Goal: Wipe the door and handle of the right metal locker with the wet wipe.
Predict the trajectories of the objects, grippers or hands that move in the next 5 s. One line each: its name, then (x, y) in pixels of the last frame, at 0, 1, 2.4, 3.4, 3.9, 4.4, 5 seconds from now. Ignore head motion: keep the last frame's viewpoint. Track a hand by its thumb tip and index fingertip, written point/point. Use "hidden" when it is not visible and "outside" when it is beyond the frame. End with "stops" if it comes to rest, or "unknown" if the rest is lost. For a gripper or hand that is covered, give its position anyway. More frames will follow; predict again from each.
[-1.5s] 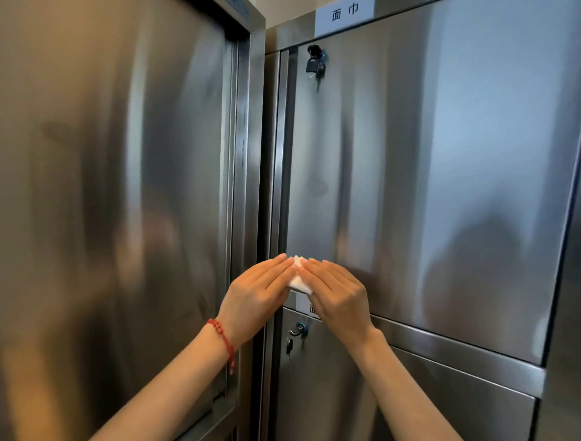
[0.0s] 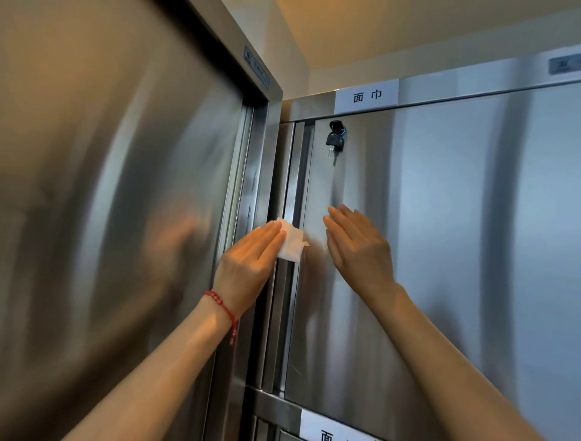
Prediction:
white wet wipe: (290, 241) (302, 218) (299, 206) (298, 207) (297, 208) (298, 209) (299, 200)
left hand: (270, 250)/(280, 231) (279, 244)/(290, 217) (287, 223)/(297, 207) (283, 224)/(291, 203) (287, 228)/(294, 214) (287, 229)/(293, 219) (289, 217)/(295, 202)
right hand: (335, 227)/(331, 216) (328, 231)/(331, 211) (330, 229)/(331, 209) (322, 233)/(332, 210) stops

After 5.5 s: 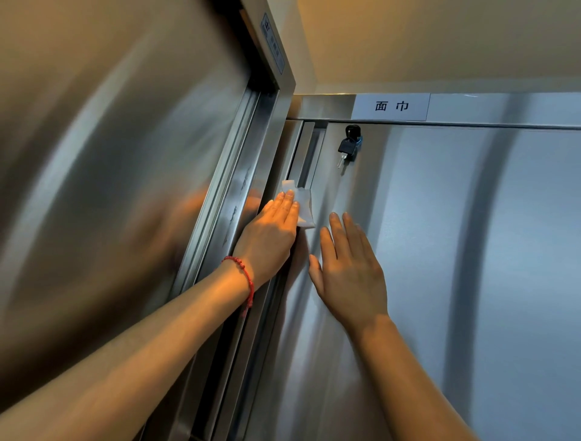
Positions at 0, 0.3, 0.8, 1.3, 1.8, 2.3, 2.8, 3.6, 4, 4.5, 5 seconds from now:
white wet wipe: (299, 205) (299, 203) (299, 202) (300, 198) (303, 189) (304, 183) (305, 180) (306, 178) (307, 172) (309, 166) (310, 161)
left hand: (284, 218)/(298, 185) (287, 217)/(299, 183) (283, 218)/(298, 186) (284, 213)/(300, 181) (290, 203)/(304, 171) (289, 198)/(305, 165) (289, 195)/(306, 162) (294, 192)/(308, 160) (293, 188)/(308, 156) (298, 182)/(311, 150) (299, 176)/(312, 145)

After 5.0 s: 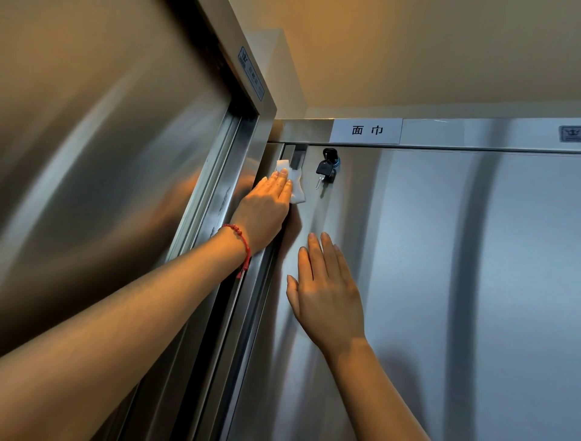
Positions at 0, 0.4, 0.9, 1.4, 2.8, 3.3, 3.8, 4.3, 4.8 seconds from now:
white wet wipe: (290, 182) (290, 181) (291, 178) (293, 174) (295, 165) (291, 179) (288, 193) (285, 203) (282, 215)
left hand: (279, 196)/(292, 166) (279, 198)/(292, 167) (278, 194)/(293, 163) (278, 189)/(293, 158) (278, 179)/(294, 149) (276, 192)/(291, 162) (277, 207)/(289, 175) (276, 217)/(289, 186) (270, 228)/(286, 197)

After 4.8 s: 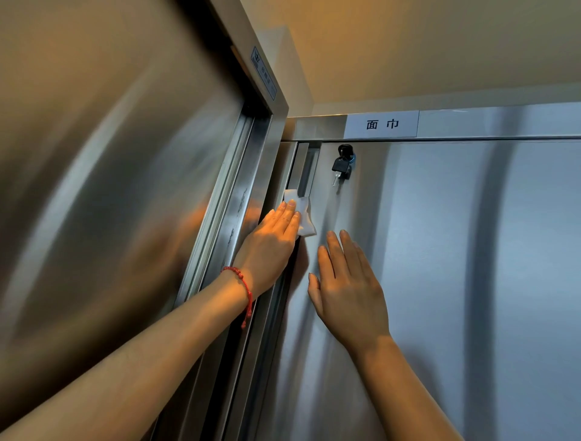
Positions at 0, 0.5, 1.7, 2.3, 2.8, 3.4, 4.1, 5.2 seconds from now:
white wet wipe: (299, 214) (296, 224) (290, 246) (287, 261) (285, 268) (284, 274) (280, 287) (279, 292)
left hand: (287, 227)/(302, 196) (279, 238)/(298, 207) (266, 272)/(279, 251) (265, 281)/(277, 264) (264, 287)/(276, 268) (261, 292)/(274, 274) (256, 307)/(272, 287) (257, 311)/(269, 291)

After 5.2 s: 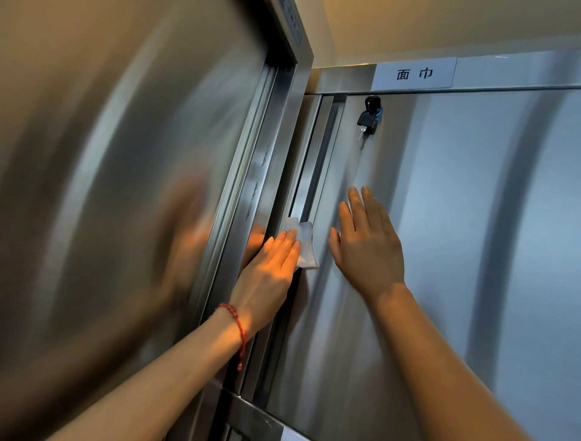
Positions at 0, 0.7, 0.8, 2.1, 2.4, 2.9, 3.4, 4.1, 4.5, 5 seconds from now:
white wet wipe: (300, 244) (297, 256) (294, 263) (290, 279) (291, 276) (288, 287) (285, 299) (281, 313) (279, 322) (276, 331)
left hand: (279, 260)/(290, 244) (274, 273)/(288, 255) (273, 279)/(287, 261) (266, 296)/(282, 277) (269, 293)/(282, 275) (270, 306)/(281, 286) (266, 318)/(278, 297) (264, 321)/(272, 311) (254, 331)/(270, 316) (252, 339)/(266, 322)

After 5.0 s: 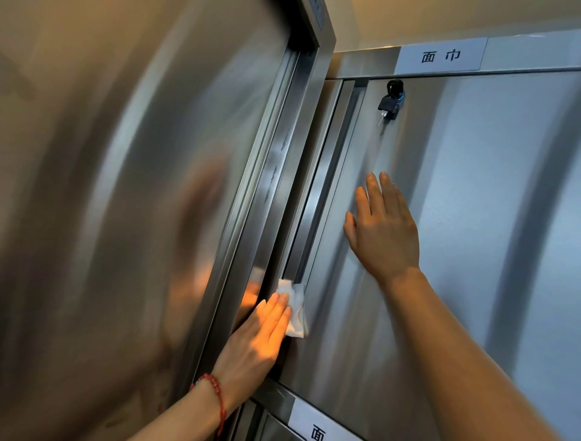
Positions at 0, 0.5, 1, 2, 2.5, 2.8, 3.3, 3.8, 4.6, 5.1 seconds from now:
white wet wipe: (290, 309) (288, 318) (286, 323) (281, 340) (279, 344) (279, 346) (279, 347) (281, 343) (281, 340) (279, 344)
left hand: (268, 314)/(281, 301) (267, 325)/(278, 311) (269, 338)/(280, 318) (264, 347)/(274, 333) (262, 349)/(271, 337) (260, 352)/(271, 339) (257, 357)/(271, 339) (263, 353)/(274, 336) (265, 349)/(274, 335) (258, 354)/(273, 339)

